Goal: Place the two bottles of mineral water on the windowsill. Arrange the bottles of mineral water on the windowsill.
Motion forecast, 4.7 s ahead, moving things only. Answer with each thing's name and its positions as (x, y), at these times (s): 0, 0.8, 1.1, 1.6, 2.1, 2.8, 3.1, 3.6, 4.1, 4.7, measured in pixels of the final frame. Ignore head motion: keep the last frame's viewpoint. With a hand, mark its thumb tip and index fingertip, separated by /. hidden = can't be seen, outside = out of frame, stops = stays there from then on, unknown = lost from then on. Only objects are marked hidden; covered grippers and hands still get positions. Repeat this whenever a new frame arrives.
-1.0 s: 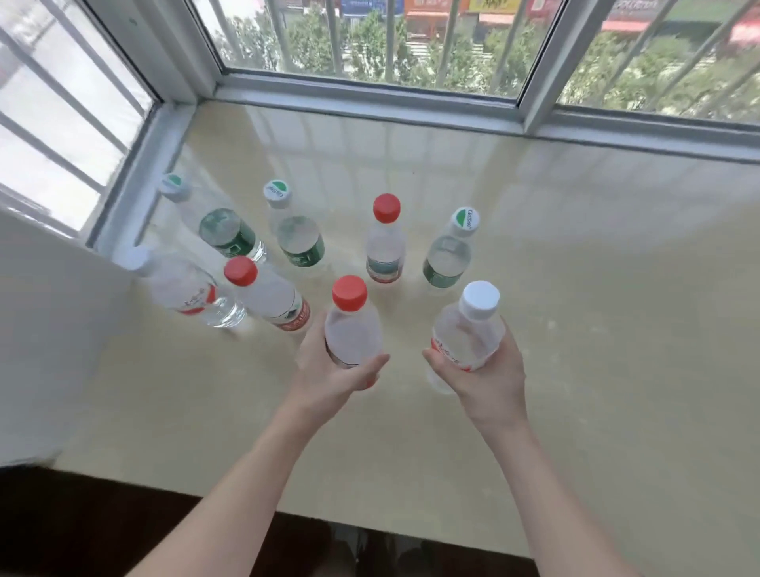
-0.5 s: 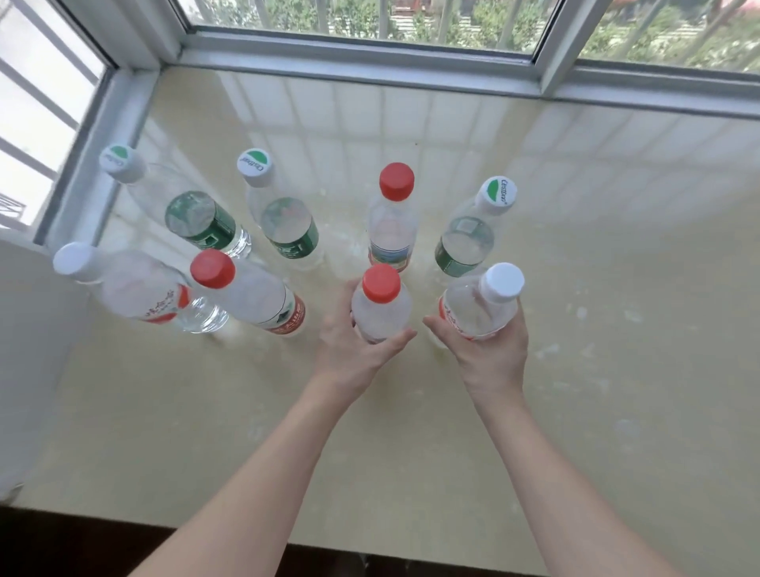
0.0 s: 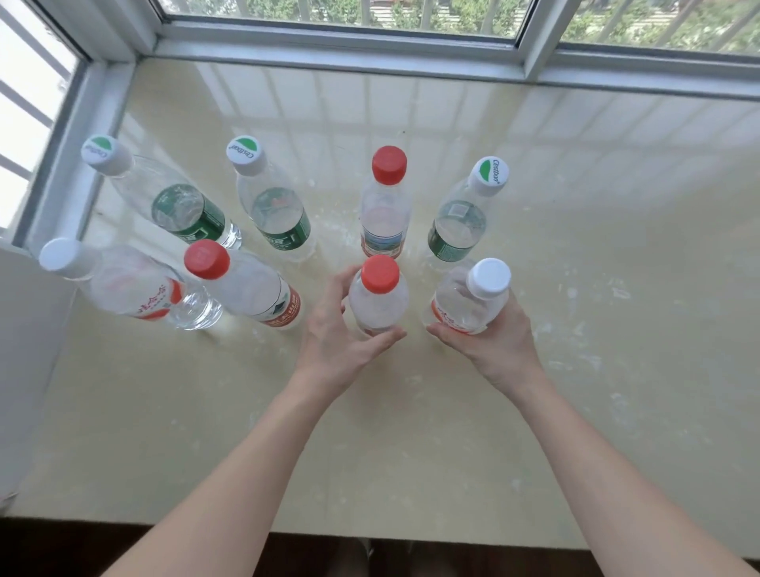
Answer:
white-capped bottle with red label: (134, 287) (134, 287) (134, 287) (134, 287) (134, 287) (134, 287) (138, 280) (153, 294) (149, 297) (143, 298)
red-capped bottle with red and white label: (248, 288) (248, 288) (248, 288) (248, 288) (248, 288) (248, 288) (244, 286) (255, 287) (251, 298) (217, 293)
left hand: (405, 333)/(369, 268) (397, 333)/(374, 284) (395, 337)/(376, 287) (387, 344)/(375, 304) (378, 364)/(357, 307) (188, 360)/(145, 310) (200, 314)/(173, 283) (197, 337)/(194, 293) (192, 342)/(193, 301) (145, 327)/(142, 274)
right hand: (428, 329)/(460, 284) (442, 330)/(459, 290) (432, 336)/(452, 296) (439, 342)/(454, 300) (453, 360)/(470, 324) (266, 355)/(308, 293) (258, 330)/(279, 281) (251, 329)/(286, 296) (245, 339)/(285, 304) (290, 367)/(305, 296)

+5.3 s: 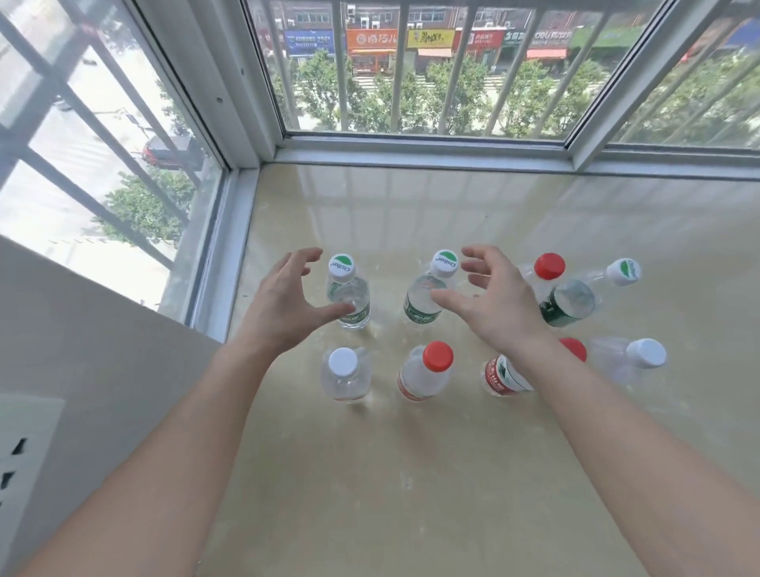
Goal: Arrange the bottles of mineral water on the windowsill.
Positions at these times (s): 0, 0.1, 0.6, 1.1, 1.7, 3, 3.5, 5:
green-label water bottle: (349, 295) (349, 295) (348, 294) (348, 293) (329, 290) stops
green-label water bottle: (429, 292) (429, 292) (427, 289) (426, 289) hidden (449, 284) stops
red-capped bottle with blue picture label: (537, 278) (537, 278) (537, 278) (537, 278) (537, 278) (531, 293) stops
left hand: (355, 309)/(322, 254) (359, 309)/(337, 257) (362, 301)/(348, 266) (360, 308)/(343, 261) (510, 301)/(514, 227) (559, 298)/(544, 269) stops
right hand: (430, 295)/(461, 252) (411, 298)/(442, 256) (410, 298)/(425, 280) (405, 305)/(427, 270) (681, 273)/(690, 220) (588, 310)/(587, 274) (595, 299)/(589, 258) (571, 305)/(578, 277)

